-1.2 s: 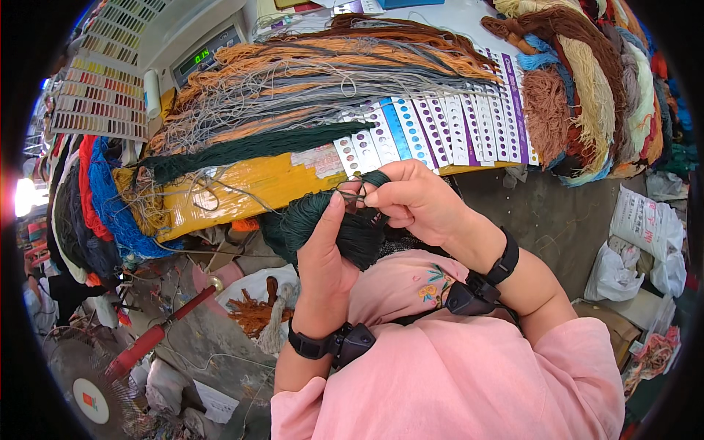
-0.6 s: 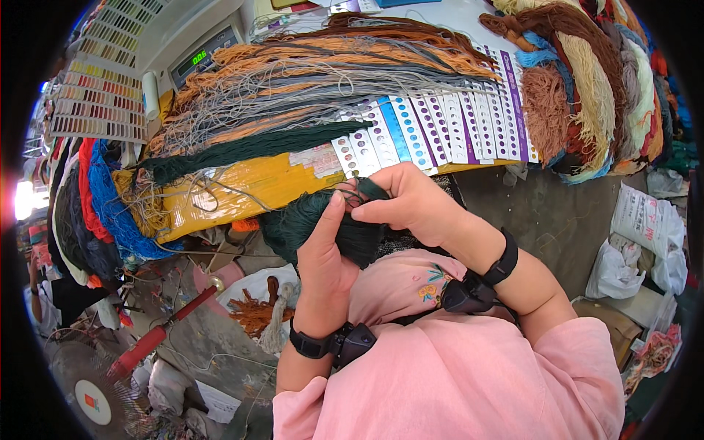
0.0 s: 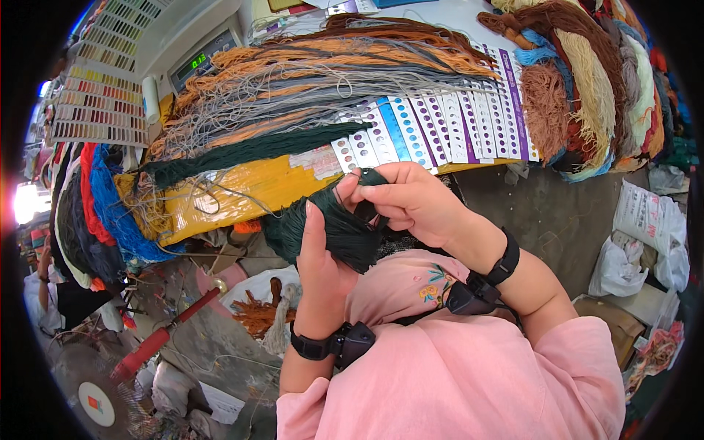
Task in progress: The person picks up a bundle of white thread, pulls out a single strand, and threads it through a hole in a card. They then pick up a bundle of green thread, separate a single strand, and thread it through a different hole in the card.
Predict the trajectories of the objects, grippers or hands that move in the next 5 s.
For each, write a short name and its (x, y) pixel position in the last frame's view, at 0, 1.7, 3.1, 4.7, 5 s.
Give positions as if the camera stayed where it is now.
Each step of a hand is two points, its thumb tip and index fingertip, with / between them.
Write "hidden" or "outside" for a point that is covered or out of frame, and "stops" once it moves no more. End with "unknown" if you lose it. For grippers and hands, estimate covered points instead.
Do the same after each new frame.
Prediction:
dark green thread skein: (328, 229) (225, 218) (348, 151) (334, 153) (309, 174)
length of dark green threads: hidden (550, 83) (483, 92) (305, 118) (293, 121)
left hand: (302, 204)/(350, 177) (181, 191)/(186, 181) (363, 116)/(362, 118) (364, 126)/(360, 123) (312, 131)/(316, 142)
right hand: (370, 193)/(363, 196) (568, 21)/(561, 19) (410, 129)/(410, 114) (396, 122)/(389, 112) (392, 128)/(389, 110)

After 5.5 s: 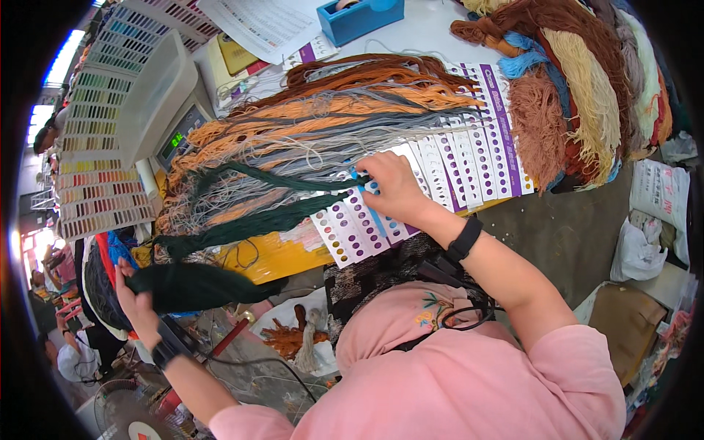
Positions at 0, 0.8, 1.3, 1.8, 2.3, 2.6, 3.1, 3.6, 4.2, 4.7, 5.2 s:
dark green thread skein: (192, 286) (326, 276) (317, 275) (319, 277) (329, 281) (331, 279) (330, 284) (328, 283) (327, 287) (328, 285) (321, 275)
left hand: (115, 265)/(118, 258) (302, 255)/(355, 229) (340, 260)/(354, 238) (338, 260)/(350, 243) (315, 254)/(337, 239) (312, 255)/(344, 241) (313, 260)/(344, 243) (330, 268)/(346, 230) (303, 267)/(344, 238) (308, 265)/(343, 248) (331, 261)/(346, 248)
right hand: (369, 191)/(363, 172) (355, 253)/(351, 255) (359, 261)/(354, 266) (354, 265)/(353, 267) (367, 249)/(355, 247) (346, 266)/(346, 262) (369, 250)/(363, 255) (343, 258)/(341, 261) (354, 261)/(354, 265) (358, 269)/(341, 262) (362, 269)/(356, 267)

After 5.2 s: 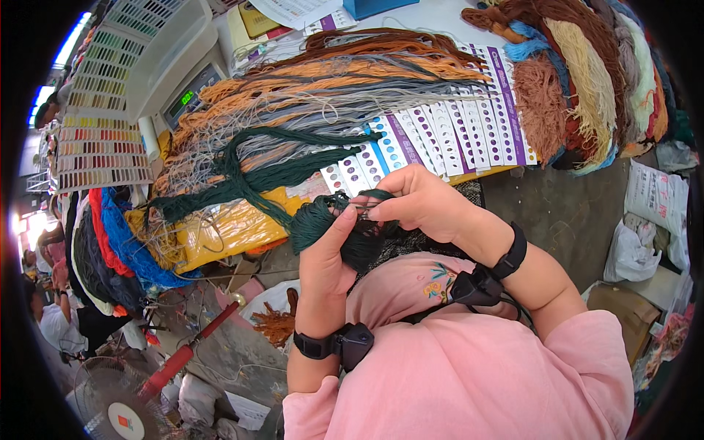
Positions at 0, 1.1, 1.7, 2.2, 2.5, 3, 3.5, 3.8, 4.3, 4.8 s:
dark green thread skein: (330, 225) (334, 228) (339, 236) (339, 238) (336, 243) (251, 264) (233, 256) (349, 163) (351, 159) (352, 165)
length of dark green threads: hidden hidden hidden hidden (388, 214) (450, 125) (532, 70) (483, 71) (475, 71) (476, 72)
left hand: (342, 210)/(357, 198) (352, 209)/(358, 197) (318, 206)/(354, 200) (321, 206)/(356, 196) (330, 232)/(340, 240) (194, 278)/(196, 277) (183, 227)/(198, 208) (382, 135)/(384, 137) (392, 143)/(397, 146) (372, 133)/(374, 136)
right hand: (376, 216)/(368, 215) (375, 215)/(374, 219) (384, 209)/(377, 208) (376, 235)/(369, 230) (412, 231)/(413, 233) (586, 42)/(582, 44) (562, 28)/(557, 24) (416, 121)/(419, 117) (405, 157)/(406, 131) (413, 145)/(411, 128)

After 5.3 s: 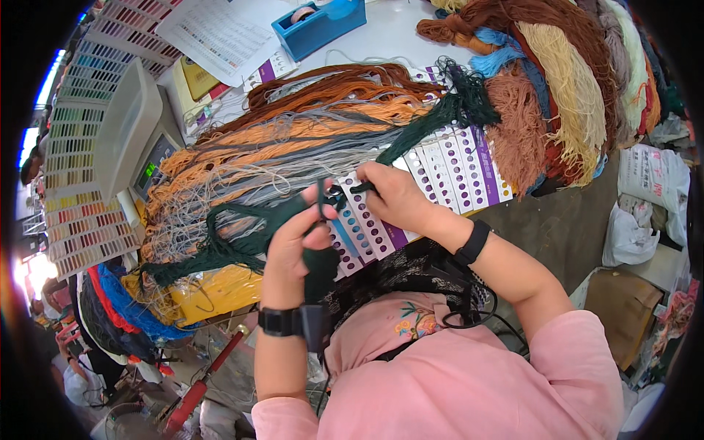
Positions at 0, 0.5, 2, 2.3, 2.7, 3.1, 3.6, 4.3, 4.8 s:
dark green thread skein: (308, 244) (318, 230) (191, 315) (211, 296) (206, 304) (242, 314) (307, 302) (318, 311) (308, 307)
length of dark green threads: (440, 115) (422, 125) (240, 199) (239, 201) (238, 199) (239, 196) (241, 210) stops
left hand: (319, 207)/(329, 189) (334, 199)/(340, 199) (160, 294)/(160, 289) (236, 282)/(224, 270) (179, 275)/(183, 272) (218, 291)/(233, 286) (281, 278)/(333, 249) (306, 289)/(343, 257) (313, 286)/(332, 264)
right hand: (367, 195)/(363, 179) (354, 198)/(347, 200) (353, 202)/(348, 184) (352, 203)/(348, 188) (354, 200)/(351, 187) (352, 201)/(348, 186) (346, 277)/(340, 281) (341, 291)/(335, 293) (345, 292)/(332, 289)

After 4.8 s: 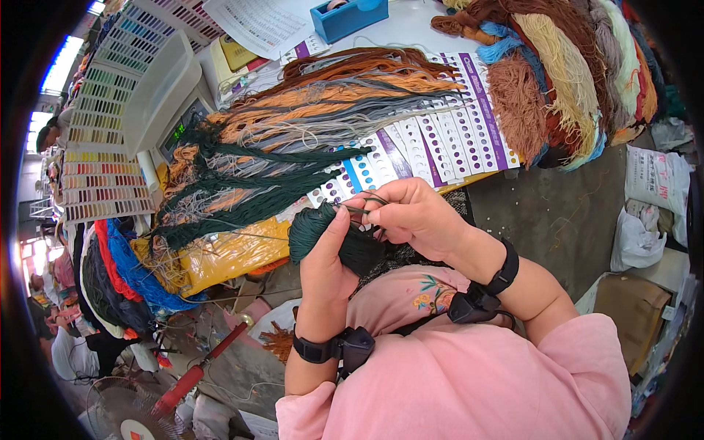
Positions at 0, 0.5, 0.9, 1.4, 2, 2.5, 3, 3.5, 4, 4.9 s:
left hand: (340, 213)/(359, 195) (328, 213)/(360, 194) (335, 218)/(363, 198) (336, 226)/(354, 215) (333, 222)/(358, 209) (353, 236)/(362, 212) (360, 234)/(362, 211) (329, 224)/(353, 210) (345, 216)/(357, 202) (317, 223)/(349, 212)
right hand: (373, 215)/(359, 214) (375, 216)/(363, 214) (372, 222)/(367, 227) (381, 217)/(373, 218) (372, 243)/(367, 244) (383, 226)/(374, 226) (378, 236)/(372, 233) (384, 211)/(370, 215) (368, 221)/(366, 225) (382, 213)/(375, 217)

